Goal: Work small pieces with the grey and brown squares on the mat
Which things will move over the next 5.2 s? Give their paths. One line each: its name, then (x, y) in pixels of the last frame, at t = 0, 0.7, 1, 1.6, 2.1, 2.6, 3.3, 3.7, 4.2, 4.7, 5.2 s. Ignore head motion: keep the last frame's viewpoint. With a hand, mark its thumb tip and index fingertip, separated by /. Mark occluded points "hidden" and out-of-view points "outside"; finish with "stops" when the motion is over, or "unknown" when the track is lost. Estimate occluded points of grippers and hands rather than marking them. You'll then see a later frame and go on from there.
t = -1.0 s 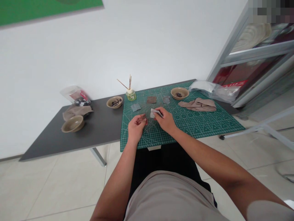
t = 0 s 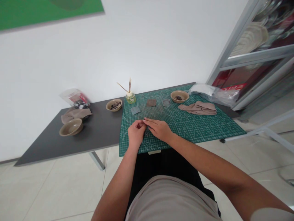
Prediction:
small dark wooden piece: (143, 124) (143, 123) (143, 123) (143, 121) (143, 124) (142, 125) (142, 122) (142, 123) (145, 123) (147, 126) (149, 129)
left hand: (145, 124)/(145, 123) (146, 124)/(145, 124) (146, 123)/(145, 122) (145, 122)/(143, 122) (148, 123)/(146, 123) (146, 124)/(145, 124) (144, 122)/(141, 121) (145, 123)/(141, 121) (149, 126)/(147, 126) (152, 128)/(155, 123) (152, 127)/(150, 121)
right hand: (149, 127)/(142, 122) (150, 127)/(142, 121) (151, 126)/(143, 120) (150, 124)/(145, 118) (151, 125)/(143, 119) (150, 128)/(141, 121) (150, 123)/(144, 118) (150, 119)/(152, 108) (148, 125)/(147, 123) (154, 119)/(152, 113) (153, 128)/(154, 120)

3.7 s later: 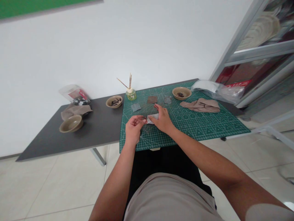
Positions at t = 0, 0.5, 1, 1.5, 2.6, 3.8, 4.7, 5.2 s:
small dark wooden piece: (142, 120) (146, 121) (148, 124) (150, 126) (149, 126) stops
left hand: (146, 120)/(142, 118) (150, 123)/(148, 123) (152, 126)/(156, 120) (153, 124)/(151, 118) (151, 124)/(150, 119) (149, 125)/(149, 118) stops
right hand: (151, 116)/(153, 105) (149, 122)/(148, 120) (155, 116)/(153, 110) (154, 125)/(155, 117) (152, 127)/(155, 113) (151, 124)/(150, 125) (152, 124)/(152, 125) (153, 123)/(153, 123)

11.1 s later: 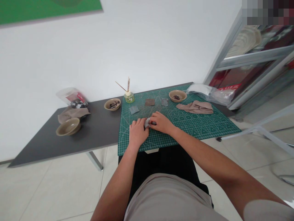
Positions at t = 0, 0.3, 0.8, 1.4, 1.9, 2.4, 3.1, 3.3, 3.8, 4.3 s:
grey sandpaper square: (148, 122) (148, 123) (148, 123) (151, 115) (151, 116) (151, 117) (151, 117) (154, 119) (152, 115) (151, 117)
left hand: (147, 126)/(147, 120) (147, 126)/(148, 120) (141, 125)/(142, 123) (141, 122)/(141, 123) (141, 123)/(141, 123) (143, 124)/(141, 123) (142, 125)/(142, 122) (142, 124)/(142, 119) (144, 120)/(145, 116) (145, 121)/(144, 120)
right hand: (149, 124)/(150, 125) (148, 125)/(149, 124) (148, 127)/(147, 120) (150, 116)/(150, 117) (151, 117)/(151, 118) (152, 117)/(154, 112) (152, 117)/(150, 116) (151, 120)/(149, 119) (153, 117)/(151, 114) (149, 120)/(149, 118)

